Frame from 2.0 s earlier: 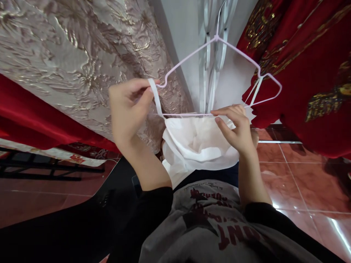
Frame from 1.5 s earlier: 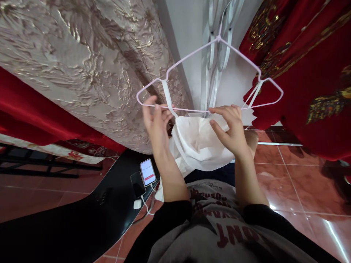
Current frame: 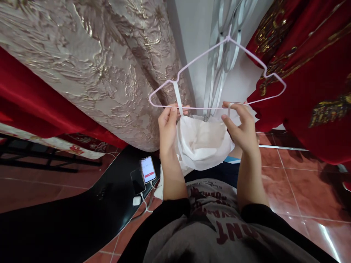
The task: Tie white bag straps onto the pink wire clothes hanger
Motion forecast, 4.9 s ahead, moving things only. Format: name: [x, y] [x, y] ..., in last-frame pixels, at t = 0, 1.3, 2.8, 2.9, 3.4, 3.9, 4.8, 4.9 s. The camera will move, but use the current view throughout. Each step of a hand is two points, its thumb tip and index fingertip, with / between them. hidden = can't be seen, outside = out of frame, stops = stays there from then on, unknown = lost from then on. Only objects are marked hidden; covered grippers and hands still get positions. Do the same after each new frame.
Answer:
pink wire clothes hanger: [222, 79] [214, 79] [219, 81] [220, 80] [221, 79] [219, 78] [225, 79] [229, 80]
white fabric bag with straps: [204, 142] [210, 145] [198, 140] [198, 140] [204, 141] [211, 138] [220, 143] [217, 142]
left hand: [176, 105]/[181, 108] [162, 98]/[170, 108] [156, 79]/[133, 63] [168, 79]/[153, 60] [161, 97]/[164, 97] [169, 99]/[175, 106] stops
right hand: [222, 115]/[222, 107] [268, 107]/[275, 100] [217, 118]/[209, 115] [218, 117]/[210, 114] [217, 119]/[212, 113] [250, 106]/[259, 91] [309, 102]/[309, 92] [259, 108]/[261, 100]

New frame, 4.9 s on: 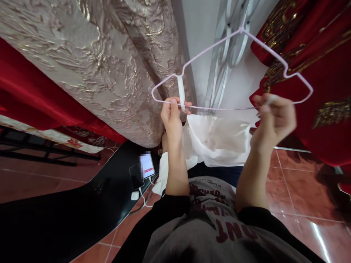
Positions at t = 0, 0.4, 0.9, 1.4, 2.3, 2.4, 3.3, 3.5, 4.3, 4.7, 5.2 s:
pink wire clothes hanger: [235, 76] [228, 76] [226, 76] [219, 74] [222, 75] [220, 74] [224, 76] [224, 75] [221, 75] [219, 76] [217, 74]
white fabric bag with straps: [218, 140] [204, 141] [206, 139] [200, 141] [204, 140] [202, 137] [199, 135] [202, 137] [209, 136] [197, 135] [210, 140]
left hand: [171, 95]/[178, 103] [181, 103]/[184, 112] [131, 88]/[137, 80] [162, 96]/[171, 98] [165, 92]/[171, 103] [165, 93]/[172, 103] [145, 74]/[145, 69] [166, 72]/[170, 72] [173, 95]/[180, 110] [112, 83]/[133, 76] [172, 92]/[179, 104]
right hand: [264, 107]/[266, 99] [227, 112]/[226, 108] [227, 115]/[225, 111] [219, 116]/[219, 114] [267, 86]/[272, 80] [252, 98]/[252, 95] [225, 112]/[218, 113] [225, 112]/[219, 113] [226, 112]/[219, 112] [224, 115]/[216, 111] [247, 112]/[252, 101]

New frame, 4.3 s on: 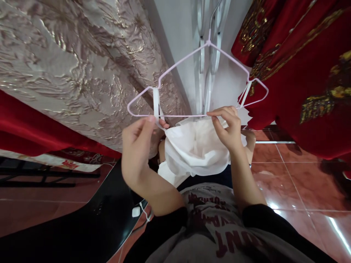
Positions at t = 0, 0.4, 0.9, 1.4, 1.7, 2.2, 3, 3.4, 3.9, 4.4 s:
pink wire clothes hanger: [203, 83] [201, 84] [197, 84] [196, 84] [201, 85] [204, 84] stops
white fabric bag with straps: [196, 146] [188, 143] [199, 148] [199, 147] [201, 148] [204, 152] [190, 146] [201, 150] [199, 149] [209, 144]
left hand: [153, 110]/[165, 123] [92, 106]/[113, 96] [155, 106]/[165, 116] [154, 107]/[165, 117] [157, 107]/[167, 118] [164, 107]/[172, 118] [145, 96]/[140, 90] [143, 89]/[150, 97] [156, 105]/[163, 112] [155, 105]/[162, 113]
right hand: [213, 117]/[207, 118] [212, 120]/[203, 118] [233, 116]/[236, 104] [242, 102]/[243, 109] [263, 85]/[264, 80] [236, 110]/[234, 107] [218, 117]/[216, 117] [223, 119]/[215, 118] [237, 115]/[230, 110] [254, 94]/[253, 85]

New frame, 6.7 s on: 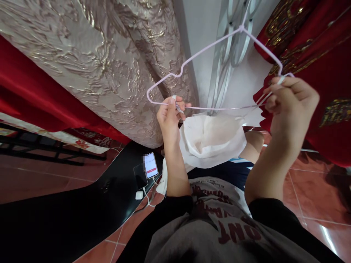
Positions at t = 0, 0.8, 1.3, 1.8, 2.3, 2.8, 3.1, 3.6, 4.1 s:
pink wire clothes hanger: [229, 75] [230, 75] [222, 73] [234, 75] [233, 75] [225, 73] [222, 74] [227, 73] [223, 75]
white fabric bag with straps: [212, 139] [222, 138] [202, 138] [208, 139] [211, 140] [219, 138] [219, 138] [211, 140] [209, 142]
left hand: [172, 94]/[180, 101] [175, 95]/[181, 102] [154, 105]/[153, 99] [158, 83]/[171, 77] [163, 87]/[166, 96] [158, 89]/[165, 99] [154, 86]/[163, 97] [165, 96]/[172, 103] [173, 91]/[181, 94]
right hand: [270, 89]/[269, 83] [315, 104]/[330, 90] [229, 111]/[231, 95] [242, 114]/[244, 100] [248, 111]/[237, 100] [284, 104]/[296, 92] [270, 93]/[279, 81] [223, 113]/[220, 109] [215, 116]/[208, 109]

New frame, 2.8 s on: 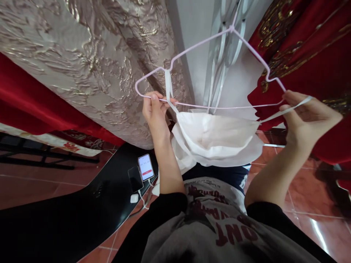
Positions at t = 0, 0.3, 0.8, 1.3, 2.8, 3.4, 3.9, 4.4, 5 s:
white fabric bag with straps: [215, 139] [215, 139] [207, 141] [204, 143] [216, 137] [196, 139] [203, 139] [205, 139] [221, 137]
left hand: [151, 89]/[160, 100] [147, 86]/[157, 98] [159, 96]/[166, 104] [166, 91]/[175, 95] [164, 93]/[170, 101] [150, 107]/[144, 98] [155, 75]/[170, 82] [152, 91]/[163, 96] [161, 93]/[171, 103]
right hand: [278, 104]/[289, 93] [264, 94]/[273, 82] [218, 113]/[215, 109] [210, 116]/[204, 109] unknown

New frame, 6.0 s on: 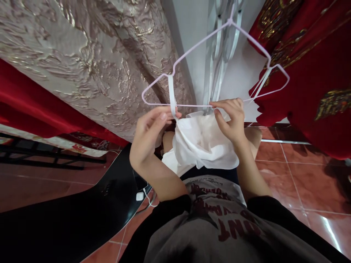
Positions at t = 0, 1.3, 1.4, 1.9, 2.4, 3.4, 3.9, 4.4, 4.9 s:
pink wire clothes hanger: [222, 70] [216, 71] [215, 71] [215, 70] [219, 72] [222, 72] [217, 69] [217, 71] [222, 67]
white fabric bag with straps: [202, 142] [210, 139] [212, 136] [207, 146] [192, 141] [207, 139] [217, 136] [205, 140] [202, 137]
left hand: [167, 110]/[175, 109] [171, 93]/[179, 101] [171, 92]/[178, 100] [175, 96]/[182, 100] [138, 104]/[111, 90] [164, 92]/[161, 92] [167, 98]/[169, 102] [166, 97]/[169, 104] [175, 107]/[181, 108]
right hand: [216, 111]/[207, 107] [272, 73]/[275, 67] [298, 68]/[302, 55] [224, 110]/[221, 104] [228, 107]/[222, 102] [227, 108]/[220, 104] [288, 90]/[293, 84] [252, 84]/[266, 73] [210, 115]/[207, 103]

